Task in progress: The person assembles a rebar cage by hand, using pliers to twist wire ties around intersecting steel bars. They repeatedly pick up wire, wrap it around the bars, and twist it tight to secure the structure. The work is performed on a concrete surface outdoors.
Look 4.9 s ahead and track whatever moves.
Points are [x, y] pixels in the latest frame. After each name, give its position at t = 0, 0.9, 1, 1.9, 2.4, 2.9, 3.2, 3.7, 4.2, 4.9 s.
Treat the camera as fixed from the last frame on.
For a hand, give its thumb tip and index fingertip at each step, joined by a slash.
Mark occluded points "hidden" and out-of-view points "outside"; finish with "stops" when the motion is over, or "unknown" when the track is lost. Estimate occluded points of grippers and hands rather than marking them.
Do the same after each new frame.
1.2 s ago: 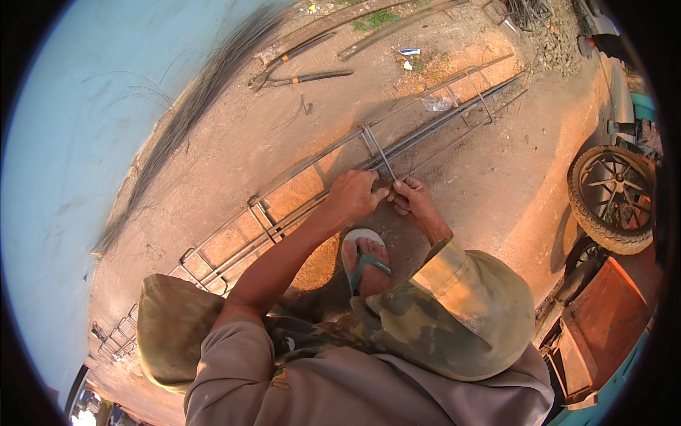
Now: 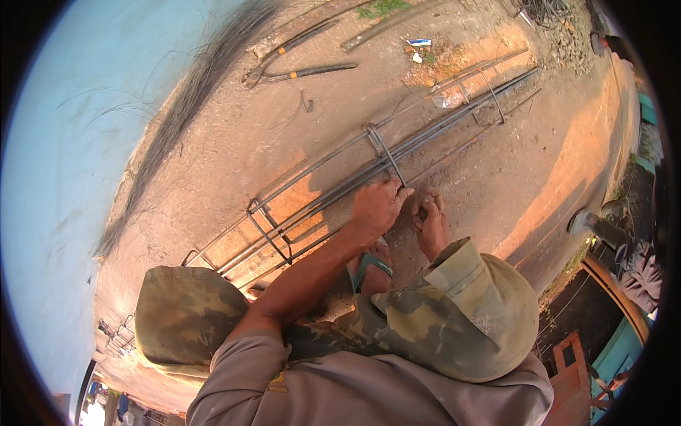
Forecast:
short thin tie wire: [411, 194] [406, 180] [405, 183] [405, 183] [405, 180] hidden hidden hidden [410, 179] [410, 181]
left hand: [412, 191]/[395, 192] [406, 187]/[406, 170] [405, 185]/[406, 170] [404, 192]/[409, 182] [399, 188]/[393, 170] [390, 183]/[381, 186] [379, 157]/[369, 152] [401, 181]/[395, 162] [401, 200]/[406, 180] [407, 182]/[403, 181]
right hand: [425, 199]/[418, 194] [406, 183]/[400, 179] [402, 189]/[397, 184] [405, 183]/[400, 177] [409, 185]/[408, 180] [400, 184]/[399, 187] [390, 170]/[389, 171] [397, 173]/[394, 166] [425, 178]/[428, 172] [347, 78]/[331, 59]

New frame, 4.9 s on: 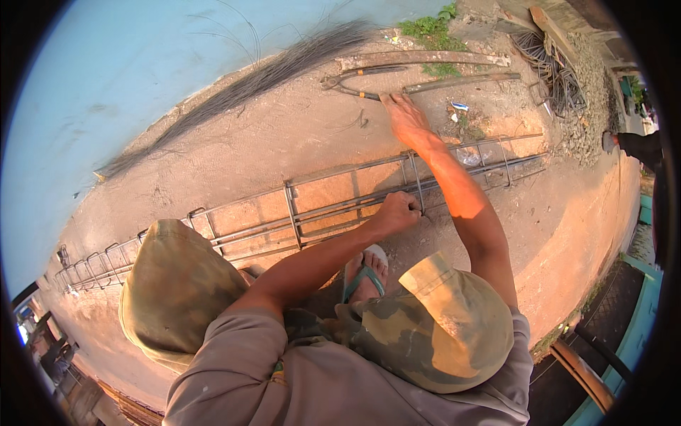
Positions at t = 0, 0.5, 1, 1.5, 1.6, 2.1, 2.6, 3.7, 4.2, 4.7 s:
long-handled steel pliers: [356, 83] [432, 62] [526, 203] [448, 227] [447, 227] [449, 232] [444, 235] [437, 251] stops
left hand: [419, 214]/[416, 213] [420, 210]/[418, 211] [422, 209]/[409, 207] [427, 194]/[416, 201] [424, 192]/[414, 200] [428, 191]/[417, 200] [428, 193]/[418, 201] [439, 261]/[448, 252] [445, 255]/[453, 251] [449, 258]/[455, 252]
right hand: [395, 115]/[388, 97] [452, 109]/[458, 119] [529, 201]/[521, 194] [472, 250]/[466, 229] [473, 248]/[468, 227] [470, 252]/[466, 233] [465, 255]/[457, 239] [446, 270]/[443, 268] [451, 284]/[456, 272] [438, 284]/[440, 278]

